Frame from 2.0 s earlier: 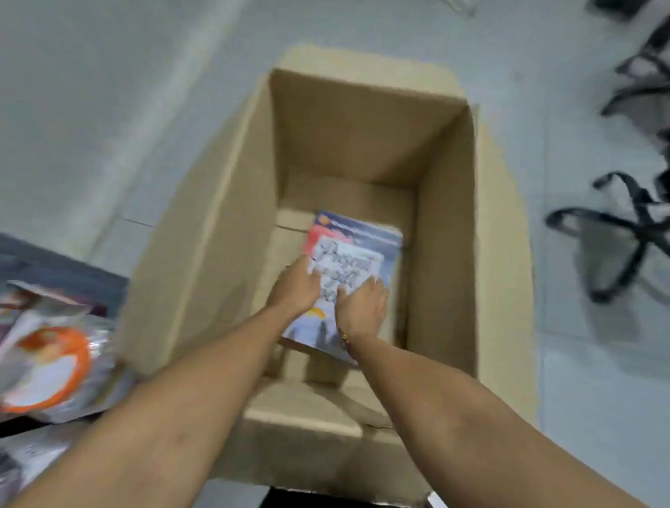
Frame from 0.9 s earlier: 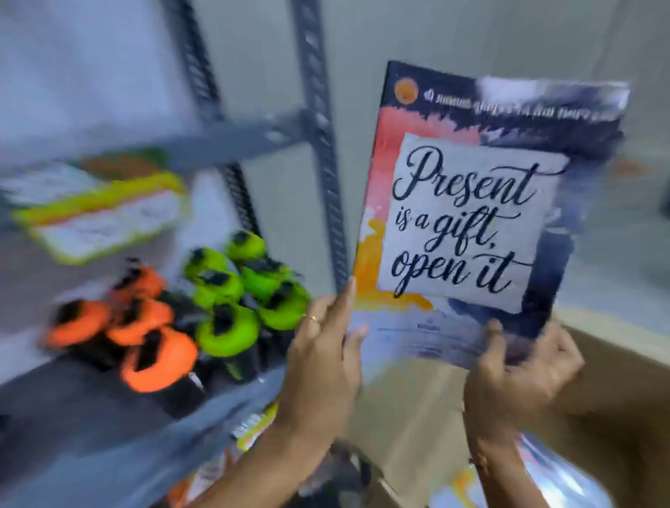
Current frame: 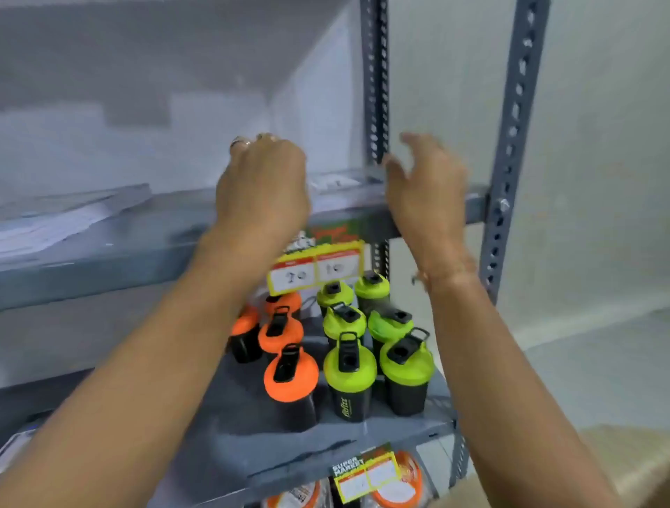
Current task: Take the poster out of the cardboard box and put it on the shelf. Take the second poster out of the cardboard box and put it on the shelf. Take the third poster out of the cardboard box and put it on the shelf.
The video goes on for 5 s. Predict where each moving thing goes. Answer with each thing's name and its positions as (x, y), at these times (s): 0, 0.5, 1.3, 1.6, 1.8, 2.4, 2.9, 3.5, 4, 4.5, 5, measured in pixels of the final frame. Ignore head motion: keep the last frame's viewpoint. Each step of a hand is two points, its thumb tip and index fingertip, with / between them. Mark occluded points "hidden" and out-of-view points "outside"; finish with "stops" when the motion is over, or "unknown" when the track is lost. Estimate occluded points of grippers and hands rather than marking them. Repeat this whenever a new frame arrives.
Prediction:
"Present is a gift" poster: outside outside outside outside (503, 141) (306, 191) hidden hidden hidden hidden hidden
"If you can't find a way" sunset poster: hidden hidden hidden outside outside outside outside outside outside (346, 78) (299, 189)
left hand: (289, 181)/(292, 161) outside outside (566, 419)/(548, 367) (372, 275)/(344, 222) (239, 204)/(233, 214) outside outside outside (262, 184)/(246, 169) (244, 197)/(231, 214)
right hand: (405, 156)/(407, 147) outside outside outside (559, 259)/(619, 229) (381, 173)/(386, 173) outside outside outside (443, 154)/(470, 126) (379, 171)/(377, 170)

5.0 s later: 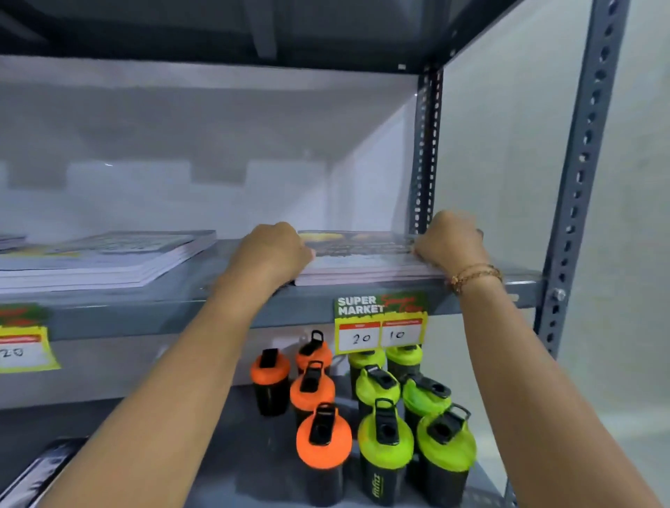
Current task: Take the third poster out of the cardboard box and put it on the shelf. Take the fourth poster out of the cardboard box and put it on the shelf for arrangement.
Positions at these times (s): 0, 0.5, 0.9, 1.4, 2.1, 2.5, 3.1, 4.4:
"If you can't find a way" sunset poster: (361, 251) hidden hidden hidden (364, 272) hidden hidden hidden
"If you can't find a way" sunset poster: outside outside outside outside (578, 274) (369, 236) (376, 241) (376, 242)
left hand: (306, 253)/(290, 266) outside outside outside (401, 298)/(380, 265) (292, 234)/(289, 239) (332, 272)/(328, 252) (307, 259)/(296, 241)
right hand: (429, 239)/(427, 239) outside outside outside (583, 277)/(609, 255) (432, 213)/(435, 209) (409, 253)/(416, 254) (437, 261)/(434, 245)

